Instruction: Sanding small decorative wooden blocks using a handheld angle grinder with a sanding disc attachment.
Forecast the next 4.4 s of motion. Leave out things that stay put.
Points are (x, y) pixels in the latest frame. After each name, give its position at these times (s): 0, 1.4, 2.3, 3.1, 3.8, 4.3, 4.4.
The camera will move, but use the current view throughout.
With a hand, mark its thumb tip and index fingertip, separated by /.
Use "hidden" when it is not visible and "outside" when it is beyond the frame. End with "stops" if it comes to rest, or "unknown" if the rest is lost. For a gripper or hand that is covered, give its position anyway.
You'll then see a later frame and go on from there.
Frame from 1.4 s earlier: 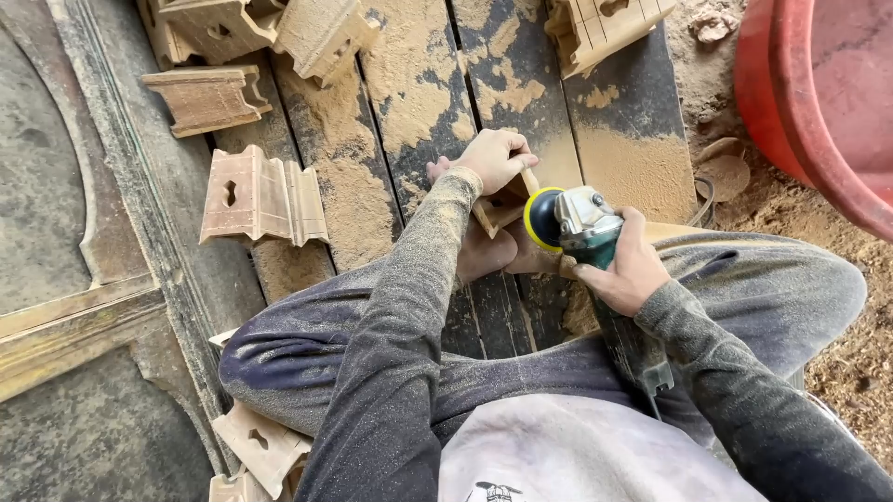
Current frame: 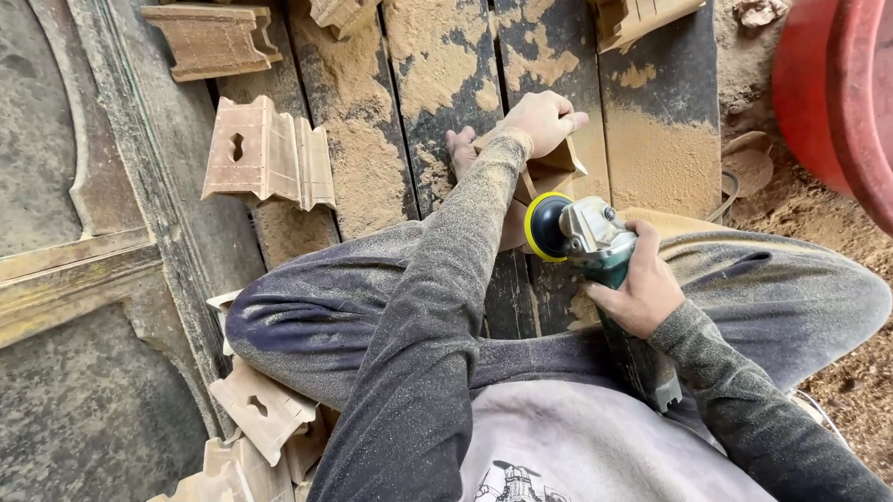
angle grinder with yellow sanding disc: (608, 265) (616, 266) (661, 286) (680, 291) (679, 295) (664, 284) (658, 277)
hollow wooden block with keyhole: (547, 160) (545, 164) (521, 186) (210, 112) (263, 128) (500, 168) (500, 166)
left hand: (582, 117)/(571, 135) (579, 125)/(575, 139) (543, 149)/(524, 145) (207, 155)/(174, 95) (263, 190)/(219, 108) (459, 201)/(482, 135) (476, 199)/(484, 145)
right hand: (590, 282)/(626, 226) (594, 275)/(631, 223) (628, 287)/(697, 243) (667, 303)/(718, 275) (669, 310)/(684, 276) (633, 291)/(689, 243) (627, 286)/(687, 233)

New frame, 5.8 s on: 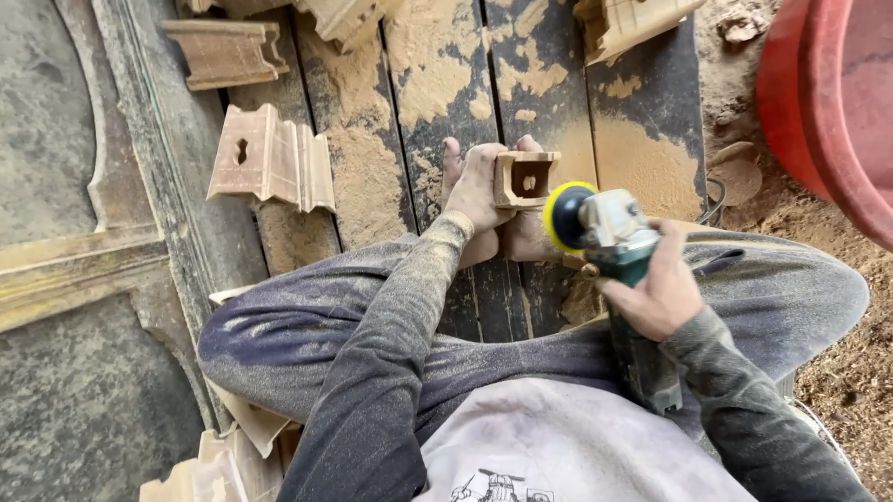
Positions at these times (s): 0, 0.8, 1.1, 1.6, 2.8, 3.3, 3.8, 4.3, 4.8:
angle grinder with yellow sanding disc: (624, 265) (615, 256) (613, 249) (629, 249) (672, 266) (644, 272) (617, 268) stops
hollow wooden block with keyhole: (525, 179) (519, 204) (518, 197) (522, 200) (522, 186) (521, 173) (527, 182) stops
left hand: (514, 209)/(505, 147) (506, 224)/(508, 169) (510, 227)/(512, 162) (502, 221)/(507, 164) (522, 217)/(528, 138) (533, 203)/(516, 148) (530, 212)/(514, 150) (529, 216)/(512, 153) (535, 211)/(525, 171)
right hand: (599, 275)/(644, 219) (592, 265)/(643, 213) (585, 259)/(639, 207) (597, 255)/(655, 207) (645, 258)/(711, 225) (613, 272)/(669, 225) (588, 276)/(638, 219) (598, 269)/(652, 225) (593, 274)/(644, 230)

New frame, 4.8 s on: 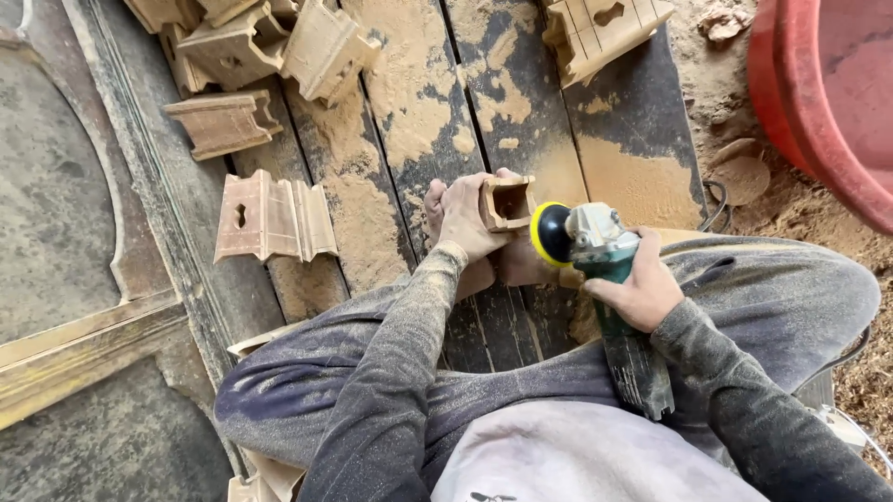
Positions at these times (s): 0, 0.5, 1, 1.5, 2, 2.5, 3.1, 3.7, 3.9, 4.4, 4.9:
angle grinder with yellow sanding disc: (608, 272) (595, 253) (599, 246) (601, 236) (650, 262) (652, 255) (661, 249) (667, 262) (653, 273) (622, 284) (607, 276)
hollow wooden block with keyhole: (508, 204) (502, 212) (508, 213) (509, 211) (382, 175) (320, 218) stops
hollow wooden block with keyhole: (606, 31) (606, 31) (606, 31) (606, 31) (606, 31) (606, 31) (443, 115) (469, 215) (485, 223) (496, 226) (502, 214)
left hand: (523, 225)/(507, 189) (518, 238)/(499, 183) (518, 242)/(502, 185) (526, 234)/(504, 184) (385, 160)/(334, 137) (523, 66)/(494, 55) (456, 150)/(455, 152) (472, 189)/(491, 165) (494, 203)/(516, 183) (540, 187)/(540, 191) (548, 173)/(552, 181)
right hand: (584, 279)/(631, 230) (572, 259)/(614, 206) (574, 254)/(620, 205) (571, 241)/(620, 197) (638, 268)/(680, 241) (649, 261)/(646, 228) (661, 254)/(644, 230) (664, 270)/(657, 241) (638, 289)/(668, 238) (593, 295)/(637, 231) (594, 298)/(615, 234)

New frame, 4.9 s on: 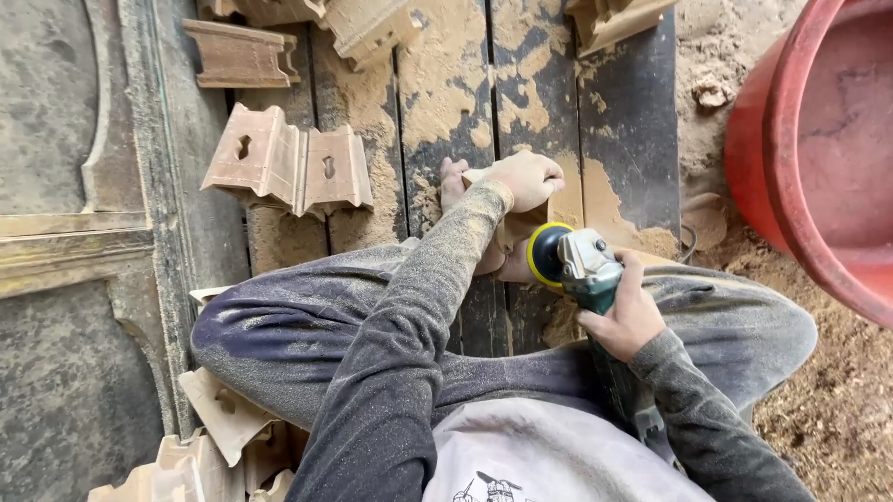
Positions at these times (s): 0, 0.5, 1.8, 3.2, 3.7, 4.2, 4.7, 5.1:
angle grinder with yellow sanding disc: (600, 293) (608, 294) (632, 281) (614, 303) (594, 303) (605, 300) (594, 299) (597, 292)
hollow wooden block with keyhole: (513, 212) (513, 212) (515, 210) (520, 194) (525, 189) (521, 186) stops
left hand: (558, 184)/(557, 192) (560, 185)/(557, 197) (566, 187)/(565, 196) (569, 168)/(569, 181) (573, 168)/(572, 183) stops
right hand: (584, 311)/(615, 255) (588, 305)/(623, 252) (609, 287)/(652, 247) (590, 314)/(639, 266) (570, 319)/(608, 264) (589, 318)/(631, 263) (581, 320)/(616, 257) (586, 313)/(622, 256)

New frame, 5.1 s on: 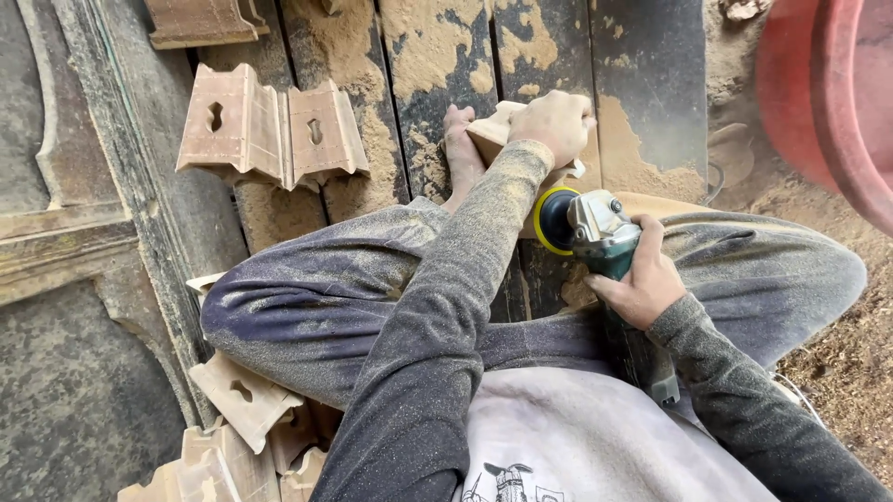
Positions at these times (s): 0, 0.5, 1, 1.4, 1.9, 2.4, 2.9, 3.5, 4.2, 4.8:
angle grinder with yellow sanding disc: (611, 258) (607, 262) (614, 261) (606, 256) (659, 256) (658, 259) (676, 254) (617, 166) (626, 194) (688, 252)
hollow wooden block with keyhole: (523, 142) (524, 143) (527, 141) (525, 139) (514, 149) (503, 135) (470, 171) (447, 135) (465, 130) (515, 159)
left hand: (588, 118)/(584, 129) (589, 114)/(587, 123) (586, 117)/(588, 130) (585, 119)/(587, 131) (522, 117)/(533, 115) (479, 120)/(482, 111) (442, 158)/(452, 135) (404, 144)/(382, 102) (461, 109)/(466, 99) (538, 122)/(548, 113)
right hand: (599, 280)/(638, 217) (594, 284)/(630, 218) (594, 275)/(635, 223) (586, 270)/(626, 218) (620, 258)/(665, 225) (624, 262)/(658, 234) (678, 270)/(667, 224) (453, 185)/(428, 197) (608, 242)/(578, 209) (680, 263)/(689, 221)

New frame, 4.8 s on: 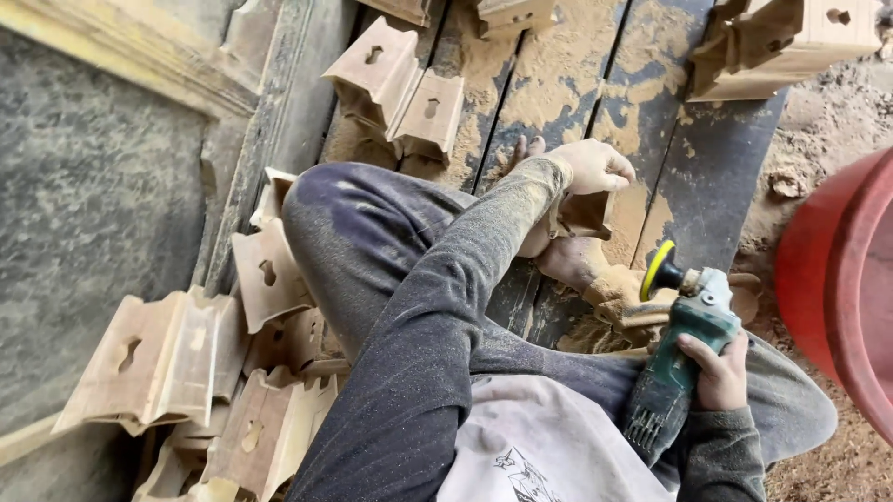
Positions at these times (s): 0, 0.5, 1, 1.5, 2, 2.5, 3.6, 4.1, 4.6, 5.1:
angle grinder with yellow sanding disc: (694, 337) (665, 320) (654, 312) (656, 312) (654, 315) (655, 315) (673, 327) (668, 340) (628, 317) (633, 313)
hollow wooden block with keyhole: (583, 206) (590, 215) (591, 217) (594, 219) (592, 224) (594, 224) (593, 221) (595, 218) (603, 215) (609, 215)
left hand: (617, 184)/(623, 184) (630, 197)/(624, 202) (634, 201)/(628, 205) (637, 201)/(629, 206) (641, 205)/(630, 209) (642, 206)/(633, 211) (635, 203)/(625, 209) (637, 197)/(627, 204) (640, 194)/(629, 203) (646, 192)/(630, 201)
right hand: (686, 342)/(702, 313) (631, 319)/(693, 286) (621, 307)/(680, 272) (627, 313)/(686, 280) (628, 311)/(683, 282) (626, 309)/(683, 281) (643, 317)/(703, 298) (636, 331)/(700, 312) (604, 324)/(652, 283) (616, 329)/(661, 285)

